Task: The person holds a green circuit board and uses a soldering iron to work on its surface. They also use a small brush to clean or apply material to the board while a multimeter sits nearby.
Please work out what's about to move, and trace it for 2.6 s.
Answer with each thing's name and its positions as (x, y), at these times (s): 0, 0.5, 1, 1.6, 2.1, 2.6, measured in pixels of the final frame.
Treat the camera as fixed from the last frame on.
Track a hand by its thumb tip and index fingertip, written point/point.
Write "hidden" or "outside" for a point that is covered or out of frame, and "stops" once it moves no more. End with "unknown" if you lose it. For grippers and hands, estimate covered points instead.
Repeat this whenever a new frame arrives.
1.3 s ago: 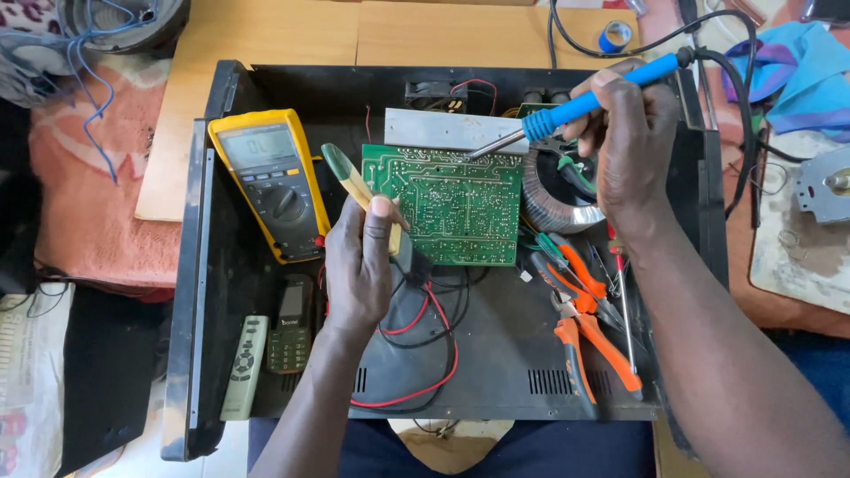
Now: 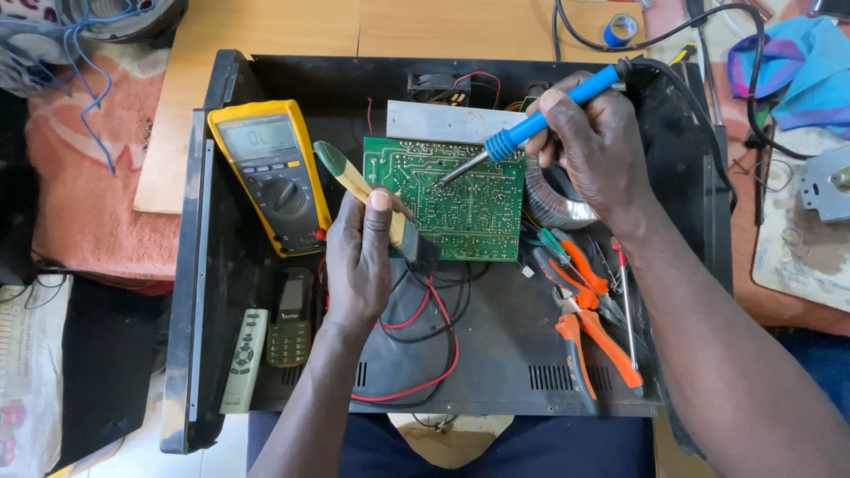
blue soldering iron: (538, 123) (538, 124) (539, 121) (569, 100) (564, 99) (537, 111)
small wooden brush with green tip: (379, 207) (378, 208) (386, 203) (373, 146) (380, 117) (327, 155)
left hand: (379, 199)/(406, 219) (381, 196)/(405, 218) (410, 206)/(408, 199) (399, 139)/(390, 133) (407, 108)/(398, 108) (352, 150)/(349, 145)
right hand: (545, 99)/(528, 116) (546, 99)/(528, 115) (546, 97)/(528, 115) (593, 74)/(562, 98) (587, 70)/(557, 94) (552, 86)/(533, 105)

